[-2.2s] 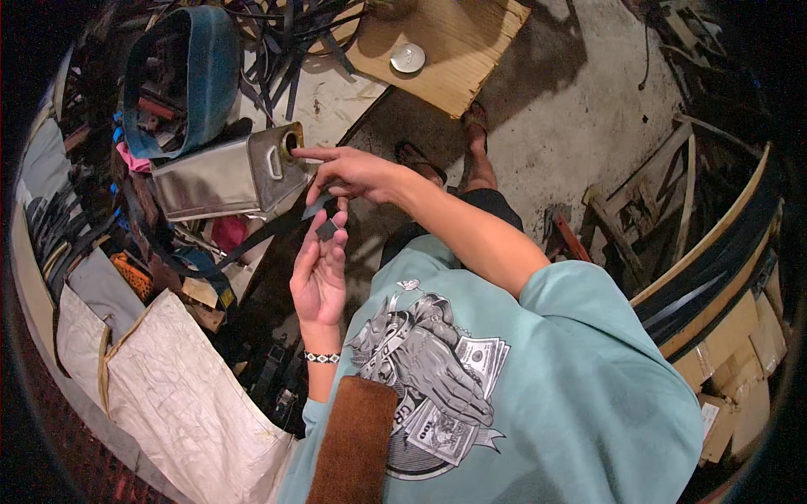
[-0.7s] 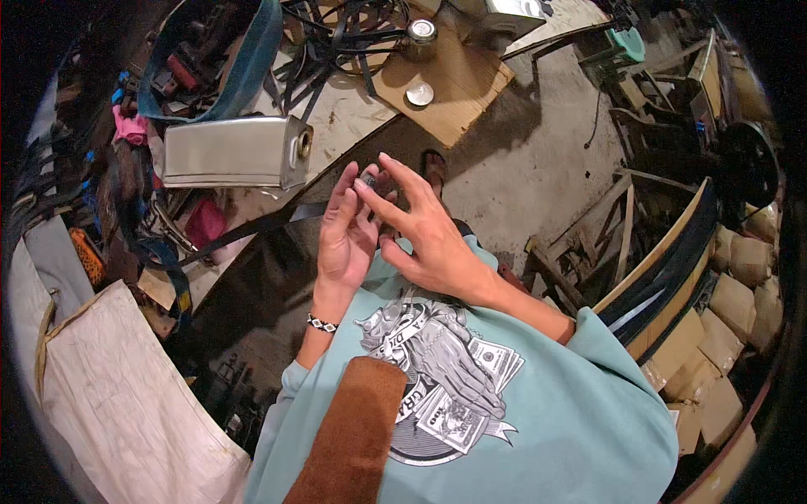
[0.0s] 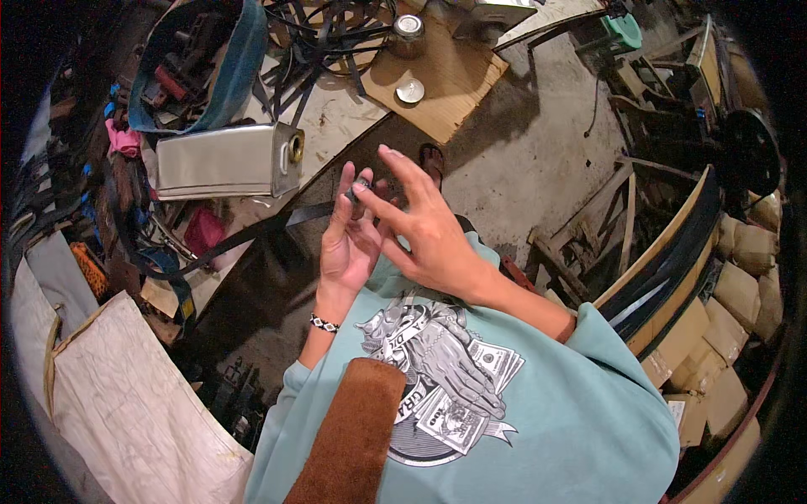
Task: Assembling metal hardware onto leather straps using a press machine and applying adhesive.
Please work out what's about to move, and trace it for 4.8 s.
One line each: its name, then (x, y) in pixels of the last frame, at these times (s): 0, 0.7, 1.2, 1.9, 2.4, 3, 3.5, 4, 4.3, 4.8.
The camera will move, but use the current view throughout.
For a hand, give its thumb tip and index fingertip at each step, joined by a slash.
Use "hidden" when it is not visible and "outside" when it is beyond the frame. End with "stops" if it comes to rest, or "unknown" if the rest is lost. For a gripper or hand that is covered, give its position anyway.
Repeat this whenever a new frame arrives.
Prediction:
small black leather piece: (357, 189) (357, 196) (354, 200) (315, 223) (312, 209) (331, 189) (339, 188) (342, 192) (314, 202) (172, 131)
round metal tin cap: (410, 91) (410, 91) (410, 91) (410, 91) (410, 91) (410, 91) (410, 91) (410, 91) (410, 91) (377, 107)
left hand: (339, 198)/(350, 168) (335, 203)/(346, 170) (336, 204)/(347, 174) (298, 233)/(307, 211) (300, 223)/(300, 199) (322, 205)/(318, 176) (330, 204)/(327, 173) (332, 208)/(330, 177) (297, 217)/(303, 185) (166, 141)/(155, 122)
right hand: (393, 229)/(363, 193) (400, 230)/(378, 192) (388, 233)/(368, 196) (311, 168)/(297, 152) (329, 171)/(307, 158) (379, 221)/(340, 187) (387, 233)/(352, 193) (384, 234)/(355, 191) (400, 203)/(381, 165) (370, 117)/(392, 74)

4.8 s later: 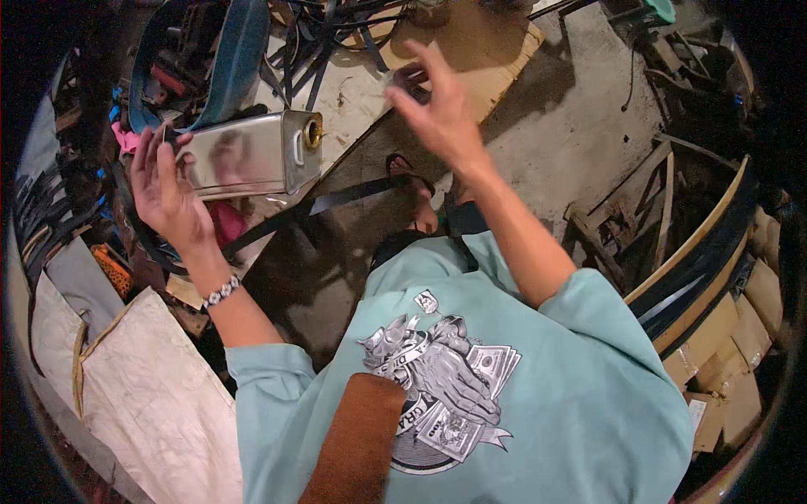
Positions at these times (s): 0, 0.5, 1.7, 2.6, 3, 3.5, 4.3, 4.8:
small black leather piece: (169, 136) (128, 155) hidden hidden hidden hidden hidden (262, 223)
rectangular metal adhesive tin: (248, 155) (248, 151) (259, 144) (242, 141) (251, 147) (311, 110) (281, 152) (286, 123)
round metal tin cap: (400, 83) (349, 123) (355, 118) (319, 118) (319, 107) (341, 34) (206, 152) (208, 122)
left hand: (163, 148)/(150, 129) (121, 159)/(112, 157) (160, 134)/(141, 139) (158, 146)/(143, 153) (169, 171)/(153, 182) (252, 174)/(249, 170) (256, 218)/(251, 212) (249, 241)/(247, 214)
right hand: (392, 95)/(414, 46) (344, 133)/(363, 98) (357, 132)/(372, 86) (318, 149)/(346, 137) (301, 146)/(340, 122) (319, 139)/(386, 36) (337, 153)/(357, 54) (359, 44)/outside

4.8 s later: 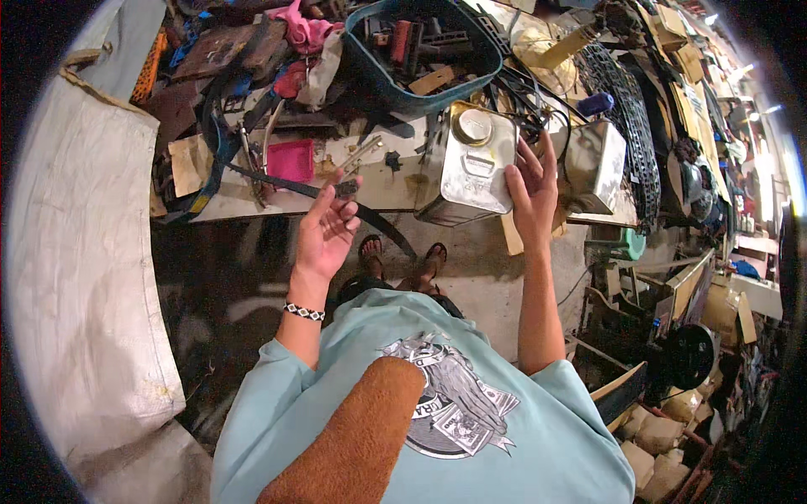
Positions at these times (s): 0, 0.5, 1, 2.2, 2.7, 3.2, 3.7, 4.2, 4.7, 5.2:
small black leather piece: (345, 189) (382, 196) (440, 249) (496, 249) (476, 252) (471, 249) (469, 250) (464, 296) (465, 301) (444, 259)
rectangular metal adhesive tin: (469, 164) (485, 171) stops
round metal tin cap: (474, 125) (486, 140) stops
left hand: (325, 190)/(338, 172) (358, 191)/(382, 171) (424, 246)/(435, 191) (421, 229)/(430, 192) (468, 280)/(469, 229) (466, 273)/(467, 245) (466, 272)/(469, 248) (449, 301)/(461, 287) (448, 308)/(463, 292) (440, 288)/(452, 267)
right hand: (515, 167)/(549, 137) (525, 171)/(542, 152) (482, 260)/(541, 202) (484, 256)/(549, 207) (472, 265)/(532, 199) (468, 263)/(516, 199) (479, 262)/(518, 203) (503, 249)/(496, 200) (481, 249)/(471, 202) (500, 262)/(526, 203)

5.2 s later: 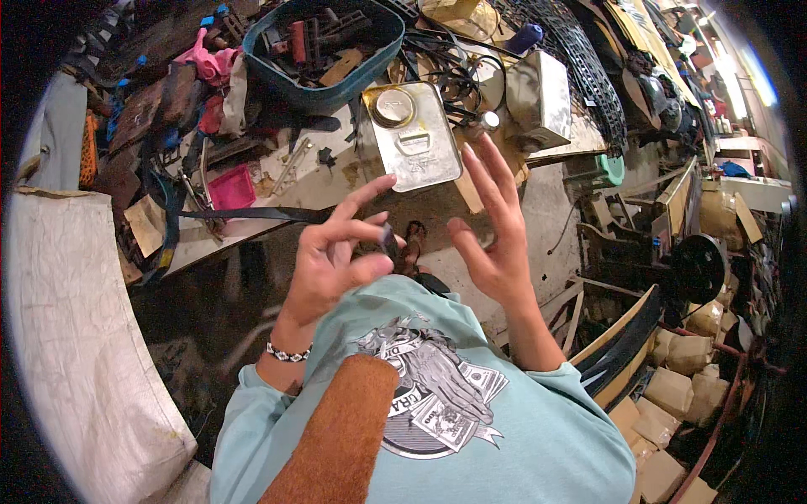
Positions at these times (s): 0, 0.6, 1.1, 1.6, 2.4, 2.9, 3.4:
small black leather piece: (388, 241) (382, 229) (376, 229) (368, 216) (377, 228) (375, 228) (370, 217)
left hand: (394, 272)/(400, 246) (372, 248)/(387, 212) (369, 240)/(378, 222) (365, 233)/(374, 223) (369, 245)/(379, 235) (373, 244)/(380, 238) (367, 237)/(376, 228)

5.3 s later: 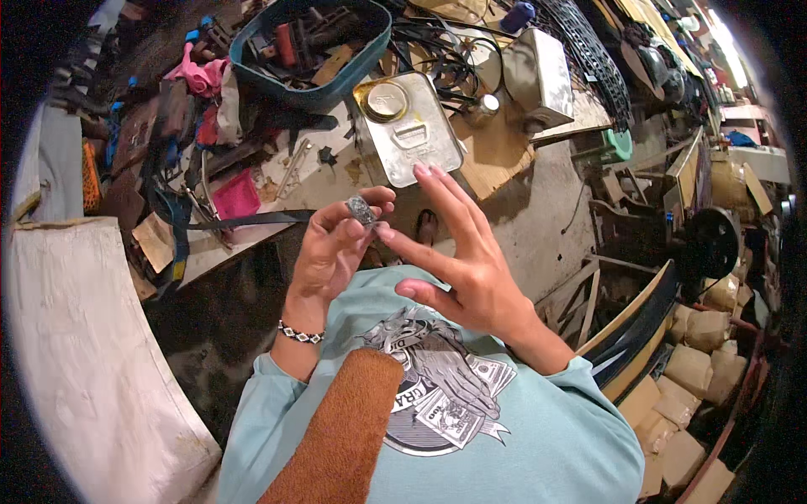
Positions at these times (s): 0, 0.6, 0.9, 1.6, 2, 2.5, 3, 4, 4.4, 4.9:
small black leather piece: (362, 210) (457, 228) (526, 280) (583, 325) (593, 321) (613, 290) (590, 320) (564, 427) (567, 417) (562, 399)
green stool with white cushion: hidden hidden hidden hidden hidden hidden (464, 437) (360, 365) (355, 385) hidden
left hand: (363, 229)/(372, 214) (452, 247)/(464, 231) (522, 297)/(525, 285) (578, 340)/(573, 335) (590, 328)/(588, 326) (610, 294)/(609, 295) (592, 317)/(585, 320) (569, 424)/(564, 423) (571, 414)/(564, 414) (564, 398)/(558, 398)
right hand: (405, 284)/(387, 233) (476, 301)/(502, 250) (526, 336)/(565, 294) (576, 378)/(594, 345) (592, 368)/(610, 345) (613, 345)/(613, 332) (496, 415)/(493, 422) (351, 375)/(334, 377) (342, 401)/(327, 407) (333, 447)/(316, 448)

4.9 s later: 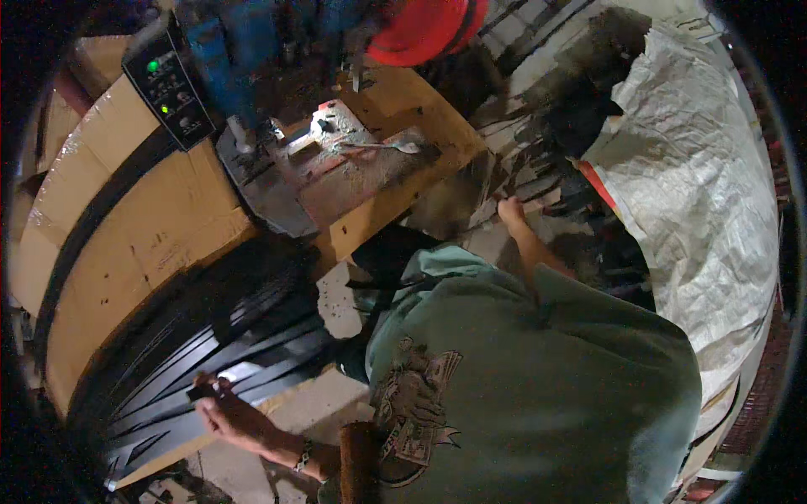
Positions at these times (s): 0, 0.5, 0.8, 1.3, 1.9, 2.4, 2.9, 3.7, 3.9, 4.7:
small black leather piece: (200, 392) (221, 438) (277, 386) (285, 324) (292, 278) (350, 281) (362, 266) (350, 192) (356, 189) (351, 182)
left hand: (205, 403)/(206, 387) (231, 436)/(210, 418) (295, 393)/(267, 370) (309, 329)/(289, 315) (302, 303)/(295, 272) (363, 294)/(360, 290) (370, 269)/(365, 268) (349, 209)/(339, 192) (355, 206)/(346, 188) (351, 213)/(338, 188)
right hand: (486, 203)/(500, 197) (482, 127)/(465, 136) (482, 137)/(467, 139) (477, 162)/(472, 147) (510, 204)/(477, 174) (442, 206)/(447, 178) (480, 176)/(470, 154) (395, 176)/(383, 162) (384, 186)/(369, 167) (371, 183)/(362, 163)

